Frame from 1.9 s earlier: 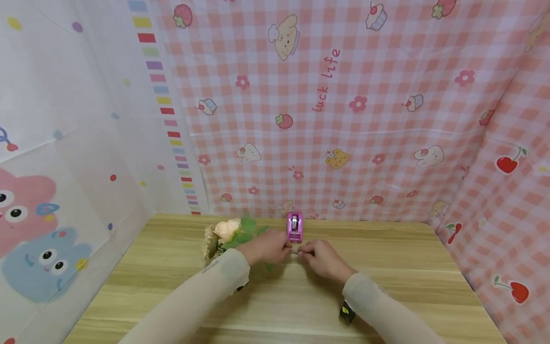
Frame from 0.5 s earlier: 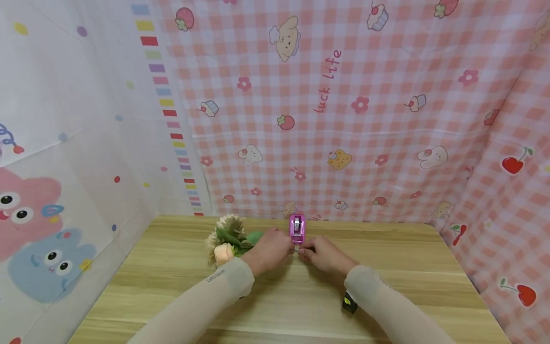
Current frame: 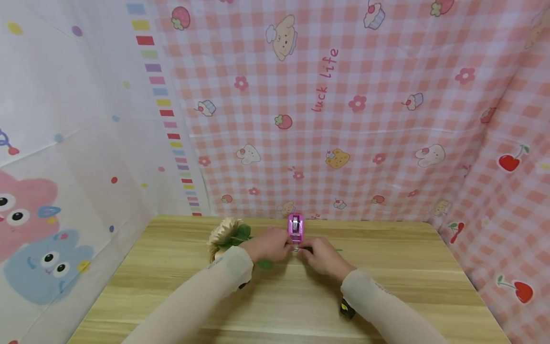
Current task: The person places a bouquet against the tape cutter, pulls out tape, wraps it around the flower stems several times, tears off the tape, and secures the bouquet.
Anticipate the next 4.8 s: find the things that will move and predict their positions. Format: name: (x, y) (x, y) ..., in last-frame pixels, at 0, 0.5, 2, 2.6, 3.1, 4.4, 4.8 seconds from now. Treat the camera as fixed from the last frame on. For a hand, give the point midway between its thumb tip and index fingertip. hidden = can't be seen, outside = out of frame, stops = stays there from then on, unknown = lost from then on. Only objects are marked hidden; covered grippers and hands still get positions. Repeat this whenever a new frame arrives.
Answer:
bouquet of peach and beige flowers: (242, 241) (243, 239) (243, 242) (247, 256) (242, 246) (245, 240) (240, 243)
right hand: (295, 247) (296, 244) (299, 250) (303, 256) (300, 254) (299, 249) (297, 249)

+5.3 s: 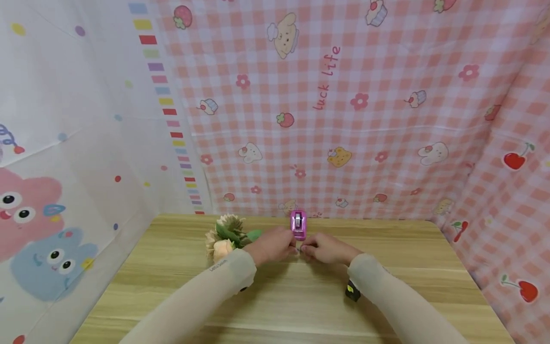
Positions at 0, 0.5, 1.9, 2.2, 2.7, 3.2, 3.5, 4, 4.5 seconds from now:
right hand: (300, 250) (300, 248) (300, 248) (299, 248) (299, 245) (300, 242) (300, 237) stops

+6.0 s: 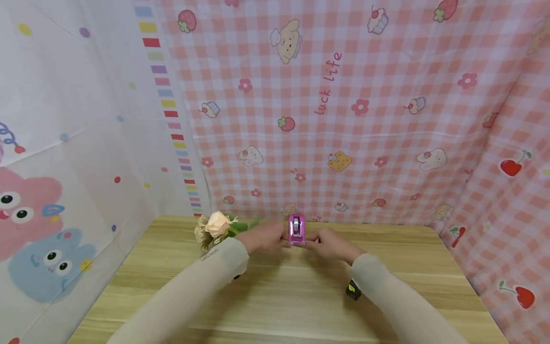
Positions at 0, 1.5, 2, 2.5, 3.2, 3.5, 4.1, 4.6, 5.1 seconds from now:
bouquet of peach and beige flowers: (239, 232) (269, 160) (286, 154) (296, 152) (295, 153) (293, 152) (298, 153) (305, 154) (298, 154)
left hand: (286, 244) (284, 215) (288, 198) (292, 207) (295, 208) (294, 207) (297, 208) stops
right hand: (300, 242) (299, 232) (298, 228) (302, 228) (303, 227) (301, 226) stops

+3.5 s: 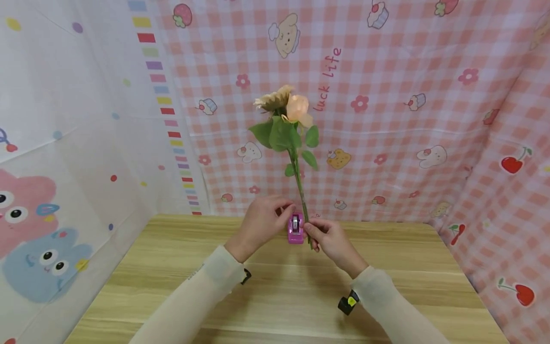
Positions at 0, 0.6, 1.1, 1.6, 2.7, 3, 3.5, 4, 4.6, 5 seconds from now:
bouquet of peach and beige flowers: (291, 150) (297, 151) (304, 151) (296, 152) (294, 155) (293, 157) (310, 162) (318, 170) (364, 172) (372, 221)
left hand: (293, 205) (296, 206) (297, 208) (296, 208) (298, 219) (297, 219) (299, 226) (310, 231) (289, 235) (285, 243)
right hand: (300, 224) (298, 223) (297, 224) (296, 225) (293, 228) (294, 229) (305, 204) (309, 210) (351, 211) (365, 249)

